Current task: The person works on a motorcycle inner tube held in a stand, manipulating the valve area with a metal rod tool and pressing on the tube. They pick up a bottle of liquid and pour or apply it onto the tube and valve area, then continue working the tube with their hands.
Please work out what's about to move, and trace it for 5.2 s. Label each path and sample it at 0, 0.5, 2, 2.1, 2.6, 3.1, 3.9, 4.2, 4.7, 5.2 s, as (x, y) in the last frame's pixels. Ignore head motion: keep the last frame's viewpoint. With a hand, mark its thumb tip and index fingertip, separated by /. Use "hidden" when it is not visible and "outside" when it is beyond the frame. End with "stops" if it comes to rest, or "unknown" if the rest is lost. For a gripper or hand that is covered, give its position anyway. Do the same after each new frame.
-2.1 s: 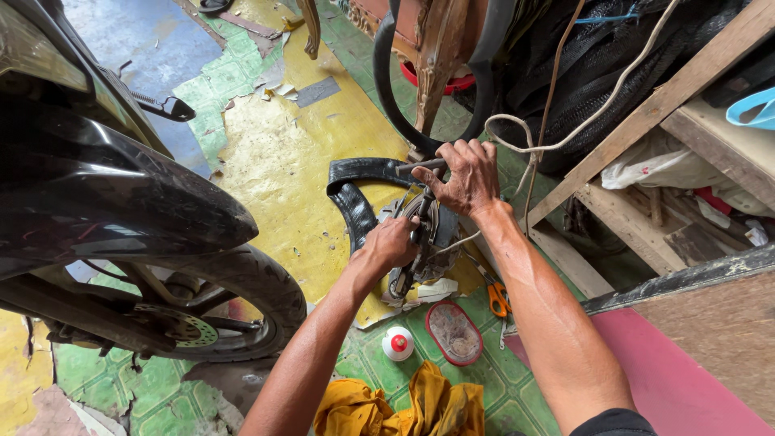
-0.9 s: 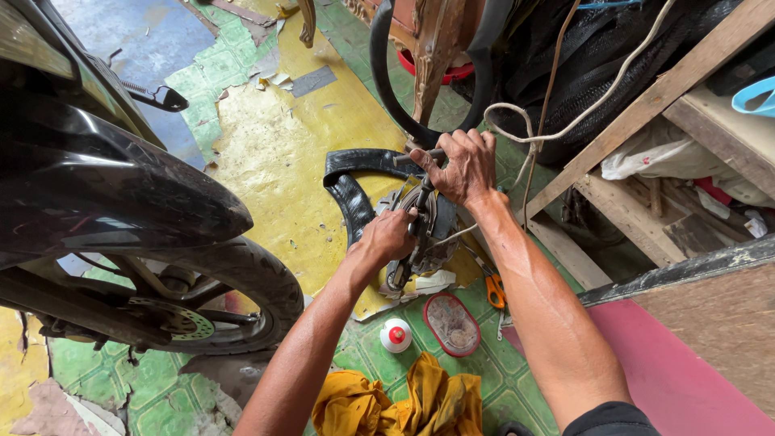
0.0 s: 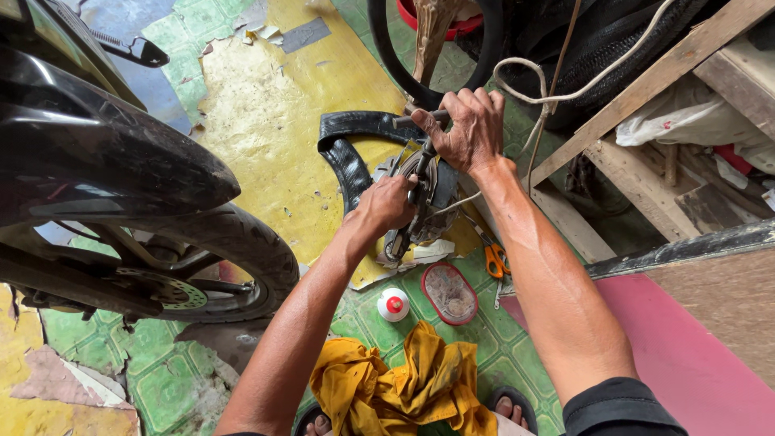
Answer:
white squeeze bottle with red cap: (392, 305) (392, 305) (392, 305) (392, 305) (392, 305) (392, 305) (392, 305) (388, 306) (410, 290) (453, 253)
left hand: (411, 208)/(415, 185) (416, 204)/(409, 187) (411, 211)/(402, 195) (412, 208)/(403, 195) (401, 203)/(400, 197) (401, 205)/(409, 189) (409, 228)/(392, 204) (409, 231)/(393, 202) (407, 230)/(391, 203) (466, 151)/(466, 91)
right hand: (413, 119)/(447, 120) (420, 119)/(449, 120) (467, 217)/(473, 214) (465, 224)/(472, 226) (440, 115)/(449, 117) (407, 145)/(421, 89) (387, 328)/(391, 279) (374, 330)/(379, 288) (393, 305)/(401, 277) (428, 268)/(448, 240)

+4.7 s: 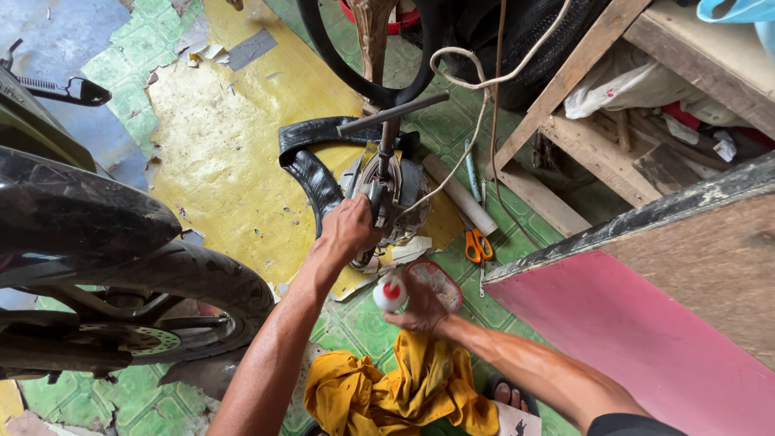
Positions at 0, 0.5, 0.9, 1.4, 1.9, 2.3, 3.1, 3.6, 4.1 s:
white squeeze bottle with red cap: (391, 293) (429, 250) (439, 244) (436, 256) (444, 252) (426, 258) (433, 256) (433, 262) (413, 297)
metal tube patch press with T-handle: (381, 176) (391, 193) (391, 188) (386, 194) (382, 198) (370, 194) stops
left hand: (384, 232)/(363, 207) (425, 145)/(413, 86) (410, 117)/(412, 111) (404, 137)/(419, 129) (409, 142)/(408, 113) (357, 148)/(352, 130) (357, 149)/(352, 136) stops
right hand: (381, 310)/(384, 280) (410, 266)/(425, 235) (422, 263)/(437, 232) (429, 279)/(434, 245) (437, 275)/(442, 242) (424, 281)/(430, 247) (424, 257)/(426, 262) (426, 274)/(431, 259) (409, 321)/(403, 289)

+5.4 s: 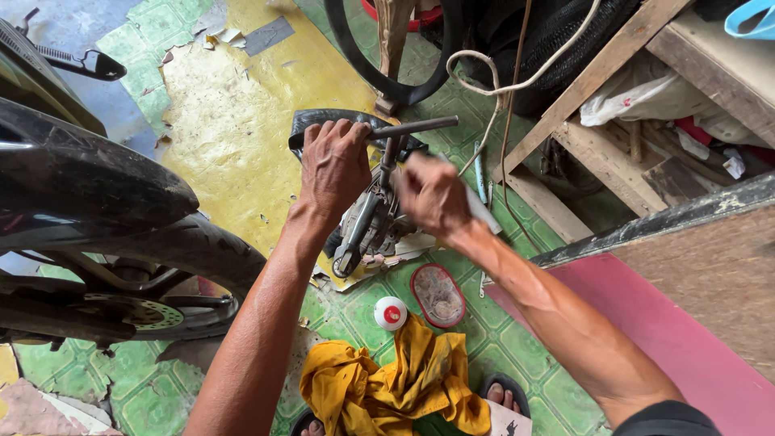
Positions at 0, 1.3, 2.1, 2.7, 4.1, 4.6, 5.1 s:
left hand: (362, 143)/(365, 131) (386, 143)/(354, 150) (385, 107)/(365, 148) (373, 97)/(364, 132) stops
right hand: (401, 173)/(411, 187) (402, 111)/(411, 133) (403, 109)/(417, 137) (395, 106)/(407, 125) (395, 100)/(407, 119) stops

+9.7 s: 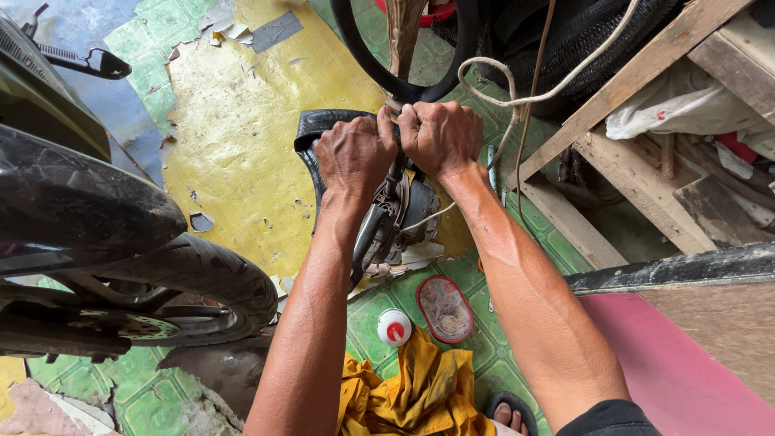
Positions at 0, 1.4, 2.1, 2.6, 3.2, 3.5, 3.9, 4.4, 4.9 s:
white squeeze bottle with red cap: (395, 327) (395, 327) (395, 327) (395, 327) (394, 327) (413, 294) (436, 291) (441, 278) (439, 280)
right hand: (406, 104)/(416, 124) (409, 104)/(418, 122) (407, 104)/(415, 122) (423, 235)/(421, 228) (394, 345)/(384, 308) (406, 320)/(408, 286) (433, 296)/(432, 291) (442, 276)/(433, 291) (440, 284)/(432, 283)

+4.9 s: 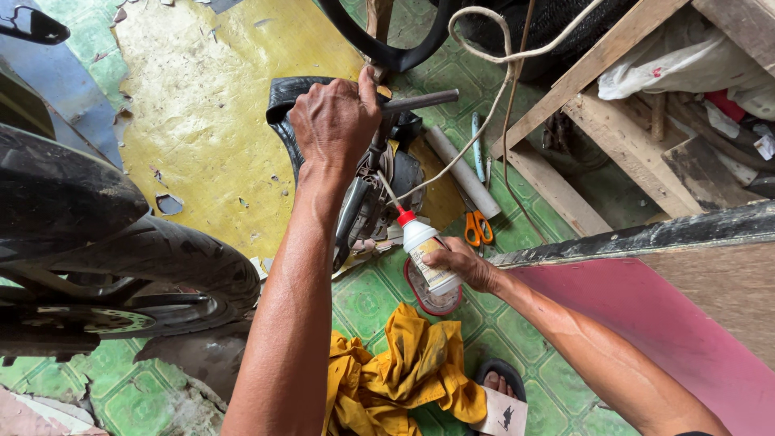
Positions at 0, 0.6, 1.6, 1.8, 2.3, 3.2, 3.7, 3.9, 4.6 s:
white squeeze bottle with red cap: (427, 253) (428, 255) (417, 275) (389, 289) (354, 298) (359, 290) stops
right hand: (428, 257)/(420, 257) (426, 259)/(418, 258) (411, 297)/(404, 264) (384, 314)/(379, 275) (358, 310)/(347, 271) (378, 102)/(407, 112) (377, 104)/(402, 109) stops

